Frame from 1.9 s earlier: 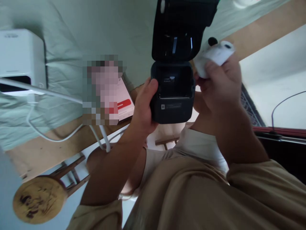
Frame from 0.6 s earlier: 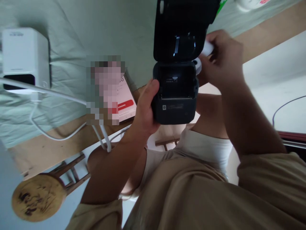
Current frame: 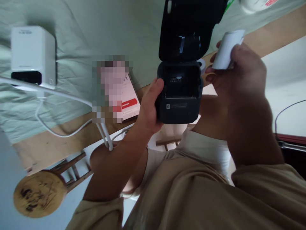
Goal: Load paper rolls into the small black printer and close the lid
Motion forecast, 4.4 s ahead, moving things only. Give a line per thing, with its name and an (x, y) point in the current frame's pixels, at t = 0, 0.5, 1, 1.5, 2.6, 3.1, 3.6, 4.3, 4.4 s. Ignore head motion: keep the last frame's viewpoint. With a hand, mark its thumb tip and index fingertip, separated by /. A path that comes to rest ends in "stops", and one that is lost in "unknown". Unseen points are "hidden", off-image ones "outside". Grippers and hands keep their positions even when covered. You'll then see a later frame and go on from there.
thin paper roll with wide black core: (208, 59) (201, 77) (188, 79) (187, 83) (190, 83) (190, 77) (181, 92) hidden hidden
left hand: (162, 77)/(172, 81) (162, 77)/(173, 81) (166, 78)/(172, 81) (169, 81)/(174, 78) (176, 86)/(175, 78) (175, 85)/(173, 79) (180, 92)/(169, 77) (178, 86)/(171, 74) (178, 85)/(176, 81)

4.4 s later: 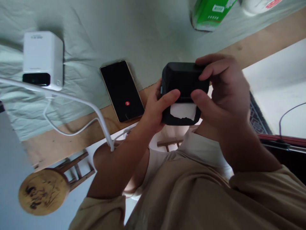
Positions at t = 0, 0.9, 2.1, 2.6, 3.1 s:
thin paper roll with wide black core: hidden hidden (252, 58) (223, 54) (223, 54)
left hand: (180, 85)/(178, 82) (159, 79)/(168, 84) (172, 79)/(176, 84) (161, 78)/(172, 82) (161, 78)/(172, 81)
right hand: (191, 94)/(197, 82) (190, 106)/(198, 66) (250, 63)/(242, 55) (217, 66)/(233, 41) unknown

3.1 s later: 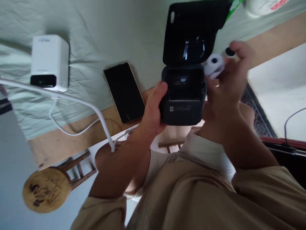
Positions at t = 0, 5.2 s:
small black printer: (183, 93) (188, 76)
left hand: (164, 80)/(175, 84) (167, 58)/(188, 67)

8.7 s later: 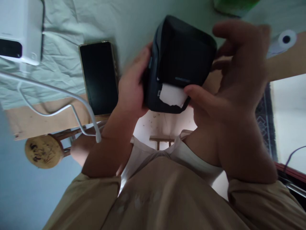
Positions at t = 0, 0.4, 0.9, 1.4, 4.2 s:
small black printer: (177, 66) (181, 67) (181, 73) (174, 67) (176, 66)
thin paper roll with wide black core: hidden (181, 68) (183, 82) (267, 57) (218, 57)
left hand: (148, 47)/(160, 55) (167, 55)/(177, 54) (173, 65)/(182, 52) (163, 50)/(171, 53) (174, 86)/(162, 33)

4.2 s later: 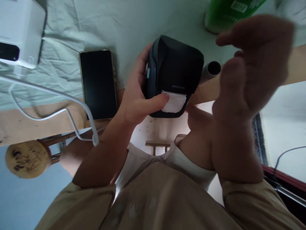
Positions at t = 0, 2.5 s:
left hand: (171, 94)/(160, 48) (160, 67)/(167, 59)
right hand: (228, 66)/(226, 25) (251, 55)/(269, 38)

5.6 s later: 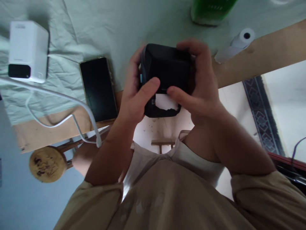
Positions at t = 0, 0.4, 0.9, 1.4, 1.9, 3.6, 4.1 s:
thin paper roll with wide black core: hidden hidden (168, 76) (169, 82) (233, 64) (199, 67) (199, 67)
left hand: (158, 77)/(155, 50) (141, 61)/(152, 48) (145, 64)/(152, 46) (157, 76)/(158, 49) (151, 68)/(148, 50) (154, 69)/(151, 51) (154, 69)/(150, 51)
right hand: (166, 91)/(174, 47) (173, 87)/(179, 35) (195, 55)/(207, 39) (170, 85)/(165, 67) (228, 59)/(215, 51) (251, 80)/(279, 56) (229, 53)/(258, 10)

